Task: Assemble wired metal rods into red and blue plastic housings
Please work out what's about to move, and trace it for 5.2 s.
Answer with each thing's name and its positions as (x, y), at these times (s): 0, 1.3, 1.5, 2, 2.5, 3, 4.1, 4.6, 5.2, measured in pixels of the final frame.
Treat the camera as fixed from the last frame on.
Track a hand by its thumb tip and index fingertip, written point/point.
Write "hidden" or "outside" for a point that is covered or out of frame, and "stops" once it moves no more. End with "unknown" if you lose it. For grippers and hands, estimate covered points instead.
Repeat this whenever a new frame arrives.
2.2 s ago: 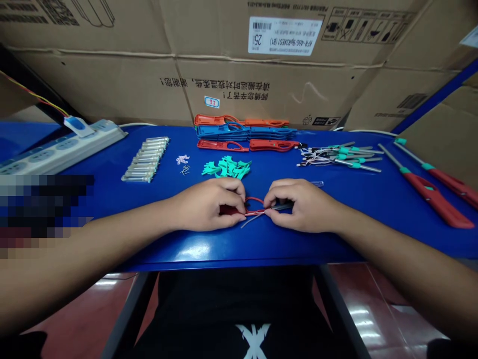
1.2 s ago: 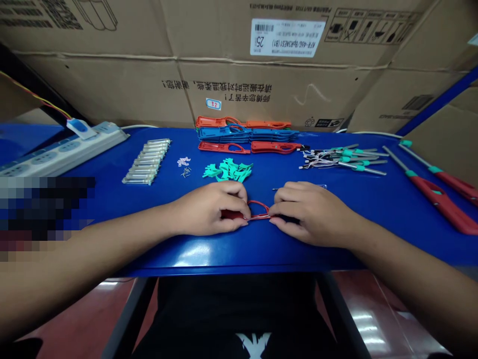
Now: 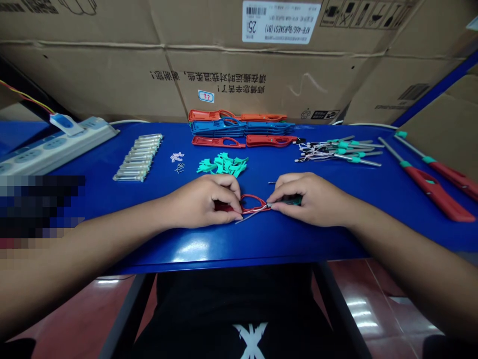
wired metal rod with green collar: (288, 201) (289, 199) (289, 199) (288, 200) (292, 201) (293, 201) (276, 202) stops
left hand: (241, 218)/(243, 217) (241, 216)/(246, 214) (240, 214)/(263, 206) (242, 216)/(266, 206) (242, 215)/(265, 209) (241, 213)/(260, 201) (237, 214)/(240, 213) (238, 216)/(237, 216) (240, 215)/(241, 213)
right hand: (273, 206)/(267, 207) (273, 204)/(263, 205) (274, 201)/(263, 205) (273, 201)/(264, 207) (275, 204)/(267, 207) (275, 205)/(270, 207) (260, 205)/(260, 210) stops

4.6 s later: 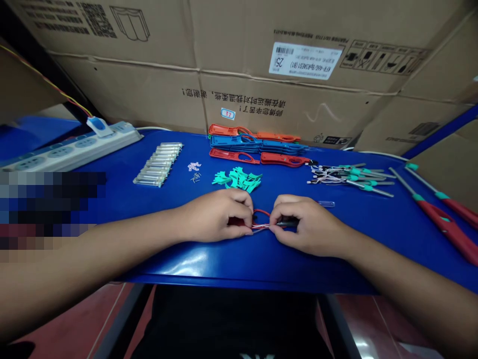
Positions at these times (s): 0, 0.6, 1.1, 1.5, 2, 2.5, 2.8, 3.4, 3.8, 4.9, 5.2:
red plastic housing half: (246, 221) (247, 221) (246, 222) (246, 222) (248, 223) (252, 223) (248, 224) (251, 222) (252, 222) (256, 220) (255, 219)
wired metal rod with green collar: (287, 224) (289, 226) (286, 223) (284, 223) (276, 223) (283, 230) (284, 228) (287, 228) (288, 226) (300, 217) (292, 217)
right hand: (275, 227)/(273, 231) (276, 225)/(273, 228) (273, 228)/(273, 229) (269, 227)/(262, 228) (270, 227)/(266, 228) (277, 231)/(268, 232) (276, 230)/(269, 230) (278, 227)/(277, 229) (277, 228)/(277, 227) (285, 221)/(282, 222) (284, 221)/(282, 222)

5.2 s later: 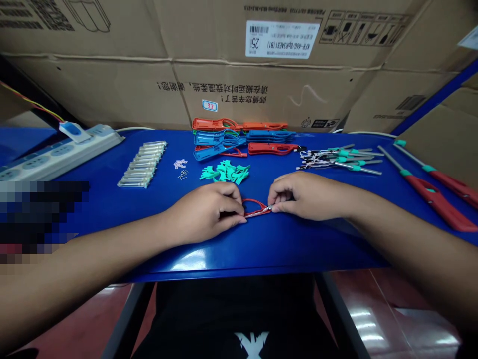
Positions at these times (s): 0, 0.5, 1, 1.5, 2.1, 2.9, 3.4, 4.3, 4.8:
red plastic housing half: (245, 210) (245, 210) (244, 209) (244, 209) (243, 209) (246, 209) (230, 209) stops
left hand: (245, 220)/(246, 221) (245, 220)/(247, 221) (244, 218)/(247, 220) (244, 217)/(247, 219) (245, 217)/(247, 218) (245, 227)/(245, 225) (224, 188)/(225, 190) (208, 183)/(203, 183) (220, 184)/(215, 184)
right hand: (274, 209)/(272, 210) (274, 211)/(274, 210) (272, 203)/(267, 209) (275, 205)/(266, 211) (272, 207)/(269, 210) (273, 209)/(266, 210) (280, 181)/(277, 178) (258, 174)/(244, 164) (258, 176)/(258, 176)

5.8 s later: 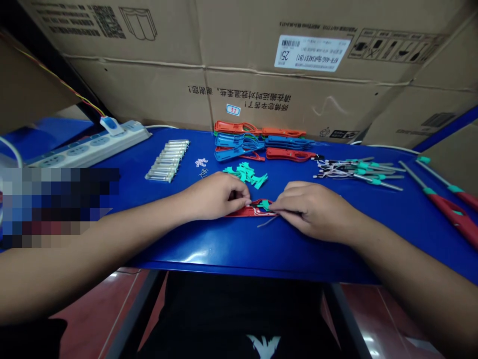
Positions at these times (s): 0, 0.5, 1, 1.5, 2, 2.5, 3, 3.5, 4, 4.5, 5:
clear gas tank: (158, 178) (158, 178) (158, 178) (158, 178) (158, 178) (158, 178) (158, 178) (159, 182) (161, 185) (198, 199) (198, 199)
left hand: (247, 202)/(248, 206) (247, 202)/(248, 206) (253, 201)/(257, 204) (251, 201)/(261, 194) (252, 202)/(261, 198) (252, 204)/(261, 203) (252, 203)/(262, 203) (182, 163)/(180, 167) (164, 180)/(167, 184) (188, 156)/(189, 157) (195, 165)/(194, 166)
right hand: (277, 211)/(268, 214) (278, 212)/(268, 214) (278, 212)/(269, 216) (277, 212)/(268, 216) (274, 210)/(265, 214) (271, 209)/(266, 215) (266, 209)/(265, 216) (278, 188)/(284, 199) (284, 185)/(292, 196) (281, 192)/(285, 199) (278, 196)/(283, 203)

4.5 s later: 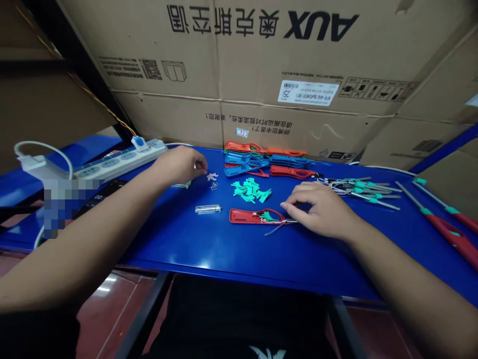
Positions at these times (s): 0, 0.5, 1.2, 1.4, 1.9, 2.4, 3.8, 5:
clear gas tank: (208, 209) (208, 209) (208, 209) (208, 209) hidden hidden (250, 218) (246, 211)
small pink plastic lever: hidden hidden (212, 179) (249, 188) (263, 203) (264, 199) (261, 219) (256, 211)
left hand: (202, 171)/(202, 172) (207, 179)/(206, 180) (212, 185)/(210, 184) (249, 189)/(245, 190) (261, 203)/(261, 205) (258, 200)/(260, 200) (256, 218)/(263, 218) (251, 211)/(259, 210)
right hand: (284, 205)/(287, 212) (281, 209)/(286, 216) (278, 212)/(279, 217) (267, 207)/(264, 206) (266, 208)/(263, 217) (271, 202)/(267, 206) (272, 223)/(271, 230) (275, 209)/(269, 211)

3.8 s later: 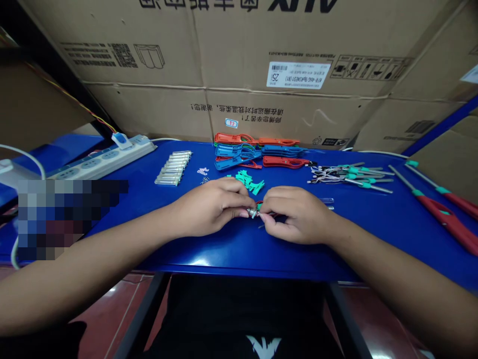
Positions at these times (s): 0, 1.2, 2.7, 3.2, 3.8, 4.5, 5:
left hand: (247, 212)/(256, 211) (243, 204)/(251, 203) (243, 212)/(238, 208) (244, 211)/(240, 208) (246, 209)/(244, 211) stops
right hand: (264, 216)/(263, 223) (267, 201)/(262, 204) (253, 208)/(252, 208) (259, 218)/(249, 213) (261, 228)/(259, 225) (257, 215)/(261, 217) (256, 214)/(262, 217)

